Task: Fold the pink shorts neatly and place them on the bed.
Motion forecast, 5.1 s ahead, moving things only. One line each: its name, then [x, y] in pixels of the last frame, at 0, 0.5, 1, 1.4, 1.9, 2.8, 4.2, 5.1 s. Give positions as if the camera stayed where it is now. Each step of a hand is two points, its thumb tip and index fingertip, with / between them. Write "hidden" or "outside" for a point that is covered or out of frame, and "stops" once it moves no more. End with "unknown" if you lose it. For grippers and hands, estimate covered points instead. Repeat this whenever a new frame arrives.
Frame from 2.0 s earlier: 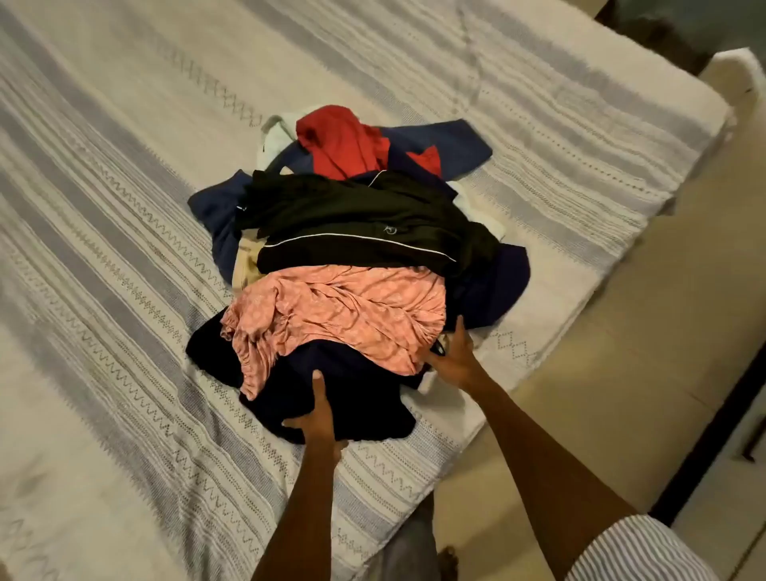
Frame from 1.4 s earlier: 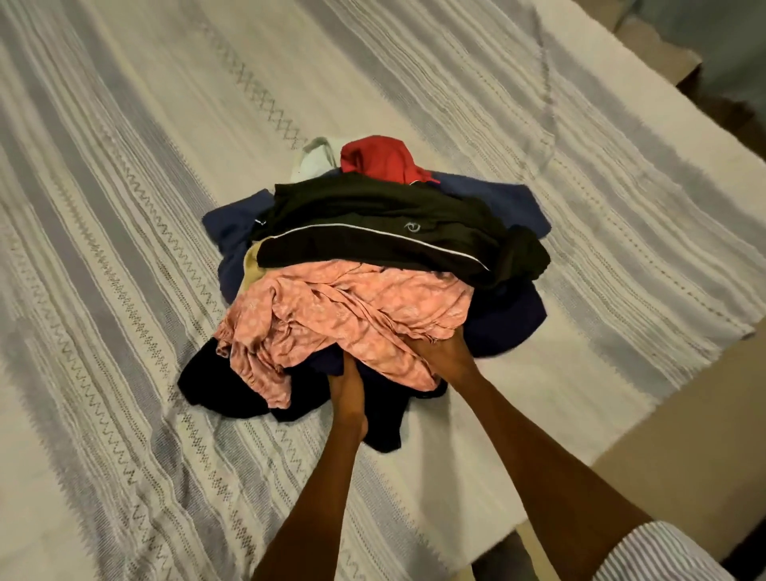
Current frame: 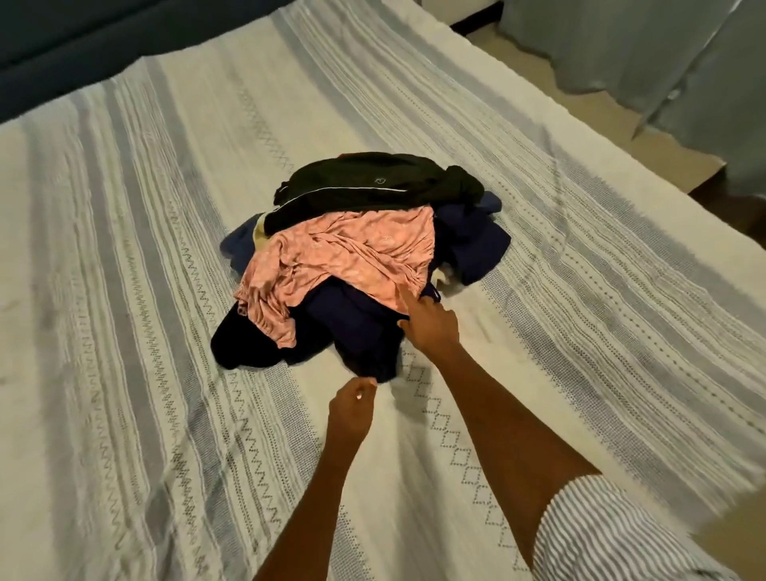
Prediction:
pink patterned shorts: [341, 258] [336, 270] outside outside [738, 569] [566, 498] outside outside
left hand: [371, 385]/[378, 389] [357, 402]/[359, 391] [543, 488]/[570, 470] [700, 446]/[694, 422] [654, 426]/[647, 413] [482, 504]/[495, 474] [385, 442]/[457, 580] [379, 433]/[299, 356]
right hand: [403, 321]/[403, 286] [446, 320]/[441, 326] outside/[669, 496] outside outside [534, 552]/[544, 528] unknown

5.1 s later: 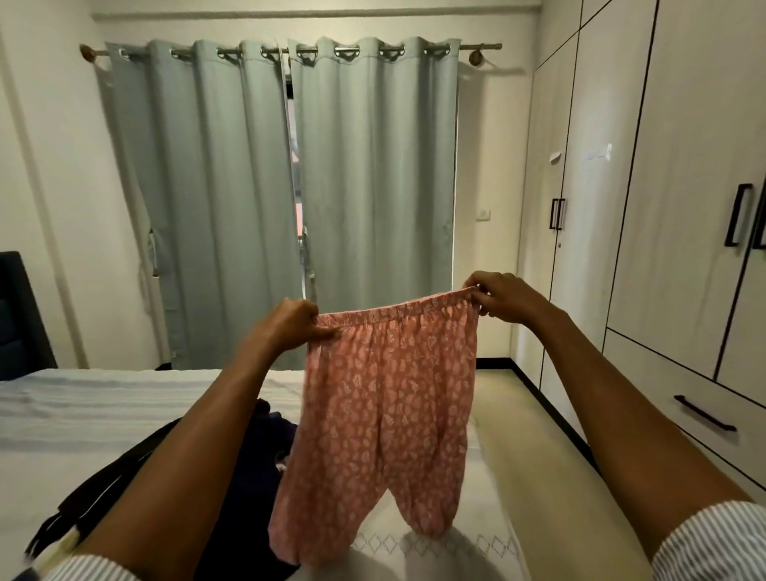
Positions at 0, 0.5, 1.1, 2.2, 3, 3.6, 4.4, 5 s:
pink patterned shorts: [383, 407] [398, 407] [431, 415] [399, 436] [408, 328] [403, 469] outside [411, 580]
left hand: [339, 329]/[308, 332] [349, 316]/[333, 314] [350, 312]/[350, 324] [381, 325]/[371, 331] [379, 303]/[378, 302] [391, 531]/[376, 540] [372, 554]/[374, 558] [373, 506]/[368, 511]
right hand: [468, 293]/[466, 296] [464, 292]/[482, 295] [474, 295]/[454, 286] [430, 304]/[425, 307] [431, 284]/[423, 281] [442, 511]/[439, 508] [445, 554]/[439, 551] [444, 512]/[445, 512]

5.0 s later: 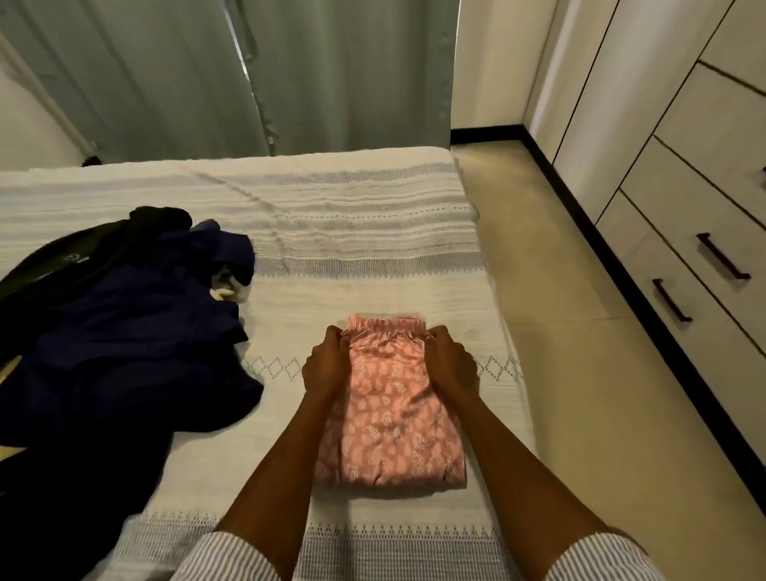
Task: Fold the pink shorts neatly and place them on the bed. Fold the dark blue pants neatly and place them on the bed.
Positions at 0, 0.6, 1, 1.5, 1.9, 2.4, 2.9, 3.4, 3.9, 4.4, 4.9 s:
pink patterned shorts: [390, 407] [384, 408] [384, 452] [376, 468] [383, 418] [383, 408] [383, 243] [379, 123] [384, 156] [373, 166] [373, 166]
left hand: [342, 337]/[338, 341] [363, 478]/[352, 420] [321, 504]/[315, 491] [301, 424]/[299, 434] [326, 383]/[314, 363] [357, 426]/[357, 399] [340, 236]/[350, 228] [353, 147]/[363, 129] [367, 190]/[362, 172] [385, 238]/[376, 230] [356, 389]/[352, 367]
right hand: [432, 338]/[433, 335] [386, 485]/[410, 426] [474, 509]/[455, 478] [447, 405]/[452, 423] [435, 377]/[447, 348] [432, 420]/[419, 394] [424, 232]/[418, 239] [415, 131]/[404, 120] [408, 186]/[409, 165] [397, 233]/[407, 228] [377, 384]/[392, 358]

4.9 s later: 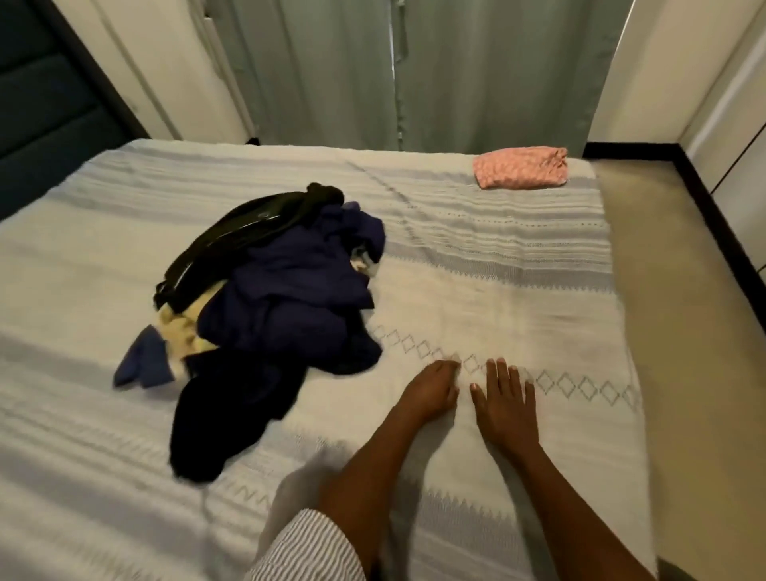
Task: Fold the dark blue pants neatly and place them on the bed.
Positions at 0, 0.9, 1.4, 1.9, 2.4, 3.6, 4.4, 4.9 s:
dark blue pants: [299, 294] [309, 287] [347, 297] [485, 308] [476, 420] [460, 422] [404, 423] [564, 406]
dark green garment with white piping: [239, 237] [239, 237] [239, 237] [239, 237] [239, 237] [201, 373] [156, 416] [156, 416]
left hand: [454, 386]/[451, 364] [235, 311]/[239, 306] [342, 392]/[345, 395] [310, 399]/[323, 380] [392, 424]/[393, 404] [223, 371]/[230, 372] [332, 410]/[344, 408] [397, 410]/[381, 374]
right hand: [477, 387]/[493, 366] [378, 423]/[373, 410] [355, 326]/[331, 338] [580, 308]/[582, 354] [554, 442]/[543, 421] [252, 299]/[266, 265] [428, 450]/[433, 413] [711, 420]/[708, 396]

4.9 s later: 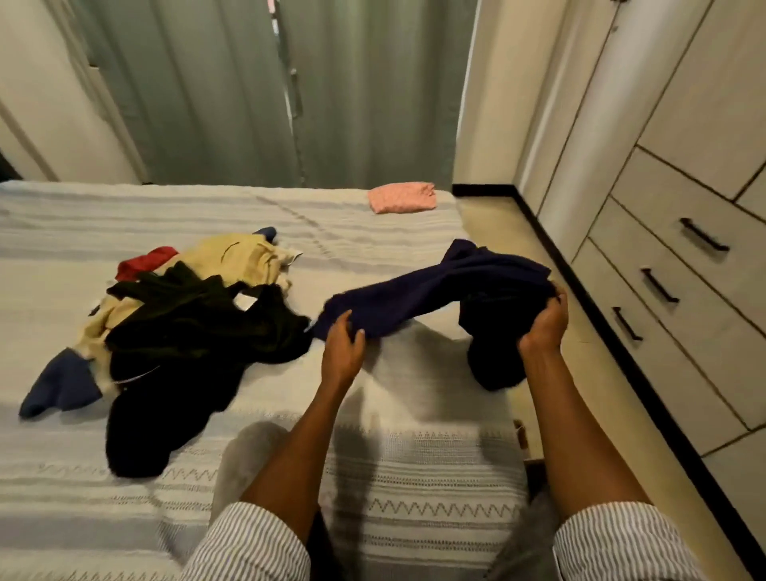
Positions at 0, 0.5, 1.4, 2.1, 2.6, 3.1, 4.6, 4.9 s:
dark blue pants: [461, 287] [484, 290] [431, 305] [420, 292] [468, 250] [535, 260] outside outside
left hand: [362, 330]/[347, 311] [452, 253]/[451, 242] [414, 275]/[392, 261] [365, 162]/[355, 169] [418, 86]/[406, 96] [533, 52]/[517, 65] outside outside
right hand: [539, 295]/[535, 281] [508, 252]/[508, 214] [498, 253]/[498, 244] [509, 271]/[498, 208] [602, 209]/[627, 226] [614, 295]/[606, 279] outside outside

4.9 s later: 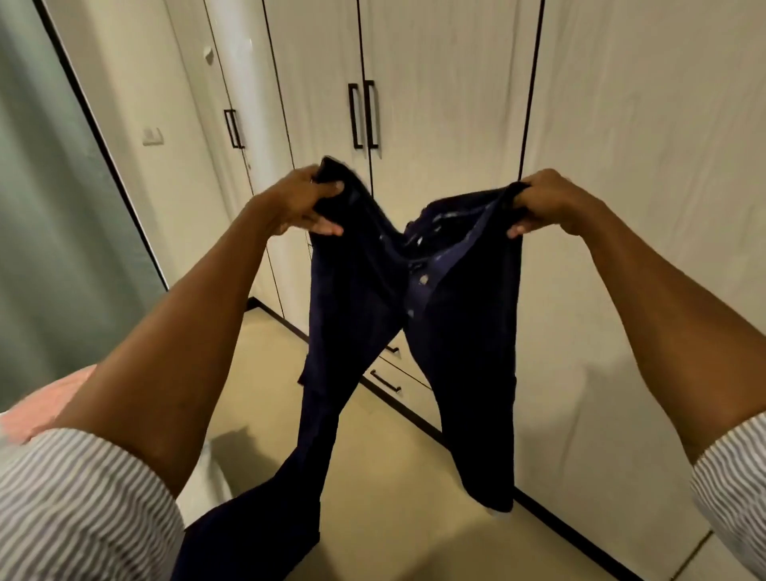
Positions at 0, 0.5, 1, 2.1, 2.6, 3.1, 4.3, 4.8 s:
dark blue pants: [407, 300] [389, 247] [374, 198] [328, 236] [279, 169] [241, 195] [4, 154] outside
left hand: [342, 191]/[341, 182] [330, 161]/[329, 155] [286, 116]/[279, 117] [307, 140]/[311, 140] [248, 155]/[229, 137] [218, 80]/[223, 97] outside outside
right hand: [509, 215]/[507, 208] [490, 162]/[483, 147] [462, 122]/[464, 132] [323, 123]/[322, 133] [307, 77]/[301, 78] [266, 84]/[279, 90] outside outside

